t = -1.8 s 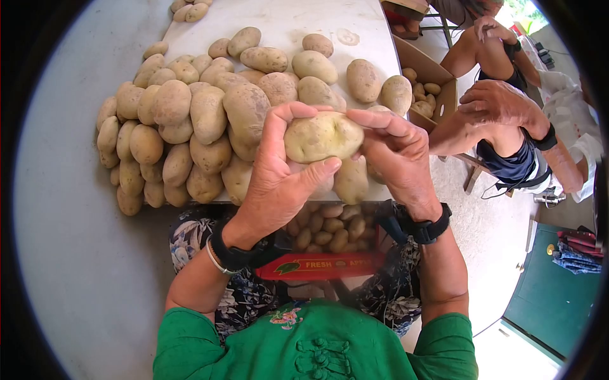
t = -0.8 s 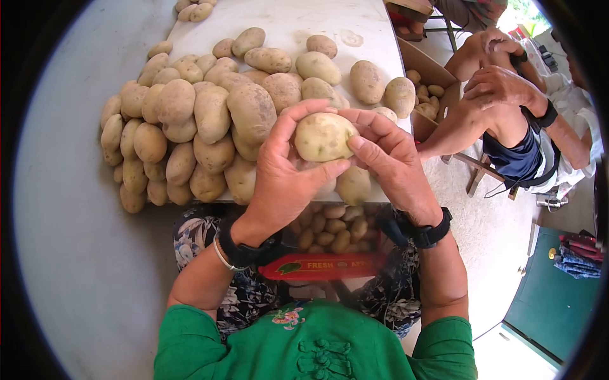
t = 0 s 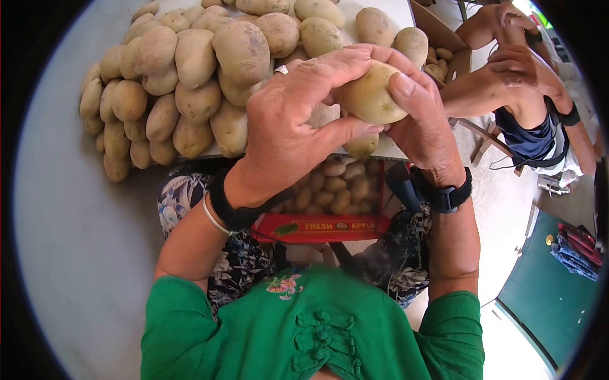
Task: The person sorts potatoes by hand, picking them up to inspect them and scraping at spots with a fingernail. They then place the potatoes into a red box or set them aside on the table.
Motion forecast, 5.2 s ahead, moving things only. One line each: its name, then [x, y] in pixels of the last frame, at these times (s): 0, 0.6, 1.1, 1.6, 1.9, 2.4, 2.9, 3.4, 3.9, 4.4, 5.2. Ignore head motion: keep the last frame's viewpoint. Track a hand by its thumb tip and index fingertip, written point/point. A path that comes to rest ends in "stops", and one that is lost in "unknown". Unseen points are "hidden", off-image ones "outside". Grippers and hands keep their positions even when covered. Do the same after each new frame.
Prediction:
pale oval potato with dimples: [372, 93] [341, 184] hidden hidden hidden hidden hidden hidden hidden hidden hidden
long pale greenish potato: [322, 37] [322, 37] [322, 37] [322, 37] [322, 37] [341, 35] [320, 67] [335, 67] [339, 73] [331, 77] [339, 78]
left hand: [369, 120]/[365, 64] [237, 33]/[269, 21] [247, 32]/[269, 20] [265, 37]/[271, 16] [253, 42]/[262, 22] [273, 53]/[266, 21] [319, 71]/[306, 19] [332, 78]/[319, 32] [322, 72]/[325, 29] [300, 81]/[324, 40] [296, 90]/[316, 57]
right hand: [387, 73]/[346, 55] [336, 206]/[307, 171] [398, 96]/[396, 81] [336, 99]/[330, 52] [327, 93]/[321, 51] [354, 79]/[348, 67] [362, 97]/[359, 69] [394, 56]/[359, 48] [378, 59]/[348, 58] [372, 63]/[342, 59] [368, 71]/[359, 59]

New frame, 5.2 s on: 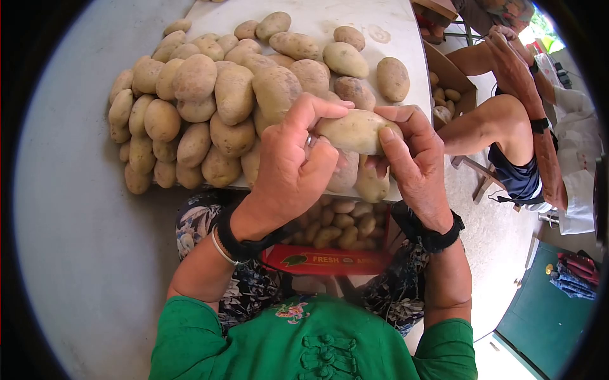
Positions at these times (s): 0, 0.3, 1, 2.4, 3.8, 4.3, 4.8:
large potato with a dark hollow: [432, 155] [432, 155] [432, 155] [432, 155] [413, 163] [412, 158] [396, 146]
left hand: [325, 141]/[344, 116] [323, 136]/[349, 106] [340, 136]/[359, 109] [358, 148]/[366, 141] [364, 197]/[386, 167] [364, 201]/[386, 168] [399, 184]/[387, 124]
right hand: [383, 129]/[376, 116] [390, 123]/[380, 116] [401, 119]/[381, 114] [483, 134]/[478, 135] [412, 173]/[432, 153] [407, 175]/[420, 147] [393, 157]/[403, 111]

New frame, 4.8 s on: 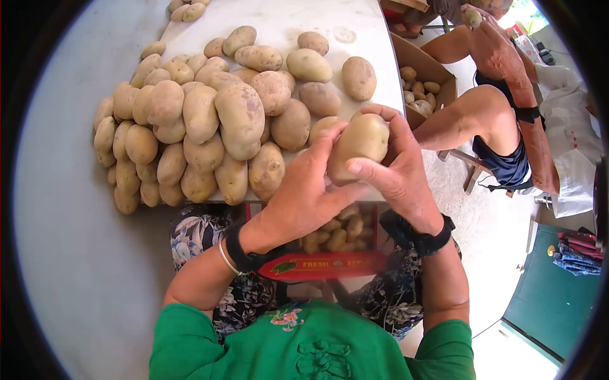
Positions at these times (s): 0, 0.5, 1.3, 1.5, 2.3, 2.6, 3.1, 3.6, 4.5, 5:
large potato with a dark hollow: [359, 147] [341, 127] [343, 146] [342, 146] [336, 145] [336, 146] [329, 149] [329, 147] [326, 136] [318, 130]
left hand: [365, 184]/[348, 126] [315, 133]/[333, 118] [351, 172]/[337, 123] [354, 175]/[339, 122] [334, 155]/[333, 126] [335, 159]/[337, 133] [334, 155]/[336, 138] [326, 160]/[332, 132] [349, 159]/[322, 116] [346, 154]/[309, 104]
right hand: [352, 159]/[364, 111] [350, 159]/[364, 97] [362, 155]/[355, 118] [363, 160]/[355, 118] [360, 162]/[354, 113] [351, 169]/[353, 117] [337, 186]/[342, 122] [339, 177]/[343, 120] [353, 153]/[350, 135] [341, 152]/[341, 132]

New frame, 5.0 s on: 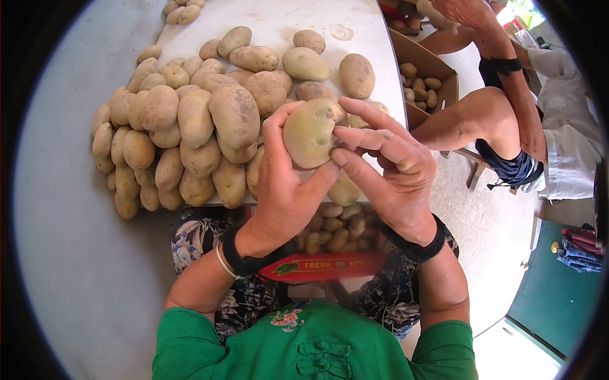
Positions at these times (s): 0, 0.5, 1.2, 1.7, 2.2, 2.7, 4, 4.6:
large potato with a dark hollow: [313, 133] [313, 135] [320, 135] [322, 138] [321, 134] [330, 139] [358, 242] hidden
left hand: [343, 158]/[304, 105] [338, 157]/[302, 107] [345, 162]/[310, 107] [343, 162]/[311, 108] [343, 164]/[314, 111] [342, 171]/[327, 114] [358, 258]/[377, 234] [312, 146]/[309, 113]
right hand: [338, 156]/[337, 135] [333, 156]/[337, 142] [345, 145]/[349, 135] [344, 147]/[356, 141] [358, 145]/[364, 142] [436, 126]/[427, 124] [503, 132]/[474, 122] [391, 115]/[392, 97]

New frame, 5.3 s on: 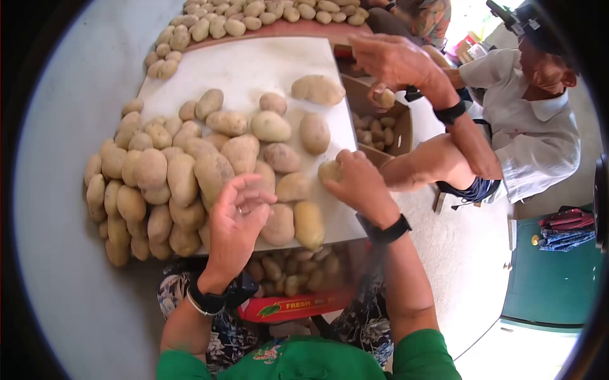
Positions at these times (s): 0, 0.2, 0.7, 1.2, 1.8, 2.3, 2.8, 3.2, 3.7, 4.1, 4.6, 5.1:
flat speckled tan potato: [330, 173] [328, 173] [351, 197] [389, 209] [391, 233] [365, 216] [344, 195] [370, 195] [393, 195] [351, 224] [299, 285] [288, 283]
left hand: [266, 209]/[260, 177] [268, 210]/[261, 178] [280, 209]/[273, 178] [281, 213]/[273, 181] [277, 255]/[276, 228] [274, 284]/[278, 259] [240, 308]/[240, 290] [242, 300]/[240, 274] [266, 230]/[268, 205] [230, 220]/[233, 201] [227, 217]/[240, 198] [255, 240]/[271, 233]
right hand: [331, 178]/[339, 161] [325, 183]/[330, 162] [356, 208]/[354, 184] [383, 220]/[385, 188] [374, 256]/[362, 211] [361, 210]/[352, 191] [346, 176]/[340, 166] [380, 170]/[369, 163] [407, 171]/[395, 163] [367, 204]/[350, 192] [284, 260]/[279, 274] [301, 268]/[276, 257]

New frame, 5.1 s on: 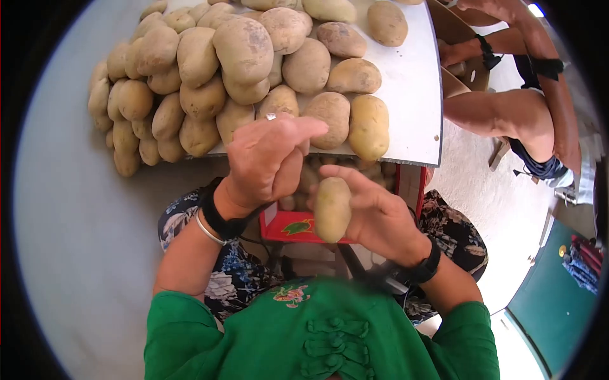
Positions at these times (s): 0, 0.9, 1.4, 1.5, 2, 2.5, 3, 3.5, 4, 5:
flat speckled tan potato: [332, 209] [390, 155] [359, 144] [353, 146] [356, 154] [431, 177] hidden hidden hidden hidden
oblong yellow potato: [368, 127] [368, 127] [368, 127] [368, 127] [368, 127] [368, 127] [368, 127] [368, 127] [371, 125] [422, 99]
left hand: [294, 137]/[323, 127] [396, 205]/[391, 120] [366, 171]/[362, 112] [366, 179]/[361, 119] [370, 184]/[366, 101] [256, 70]/[263, 52] [279, 82]/[281, 68] [329, 115]/[336, 104] [333, 116]/[342, 92] [337, 118]/[337, 68]
right hand: [356, 191]/[321, 169] [428, 127]/[417, 120] [376, 180]/[394, 130] [367, 179]/[388, 134] [373, 182]/[375, 124] [448, 185]/[420, 146] [330, 218]/[324, 199] [346, 197]/[347, 190] [355, 159]/[390, 101] [414, 124]/[432, 80]

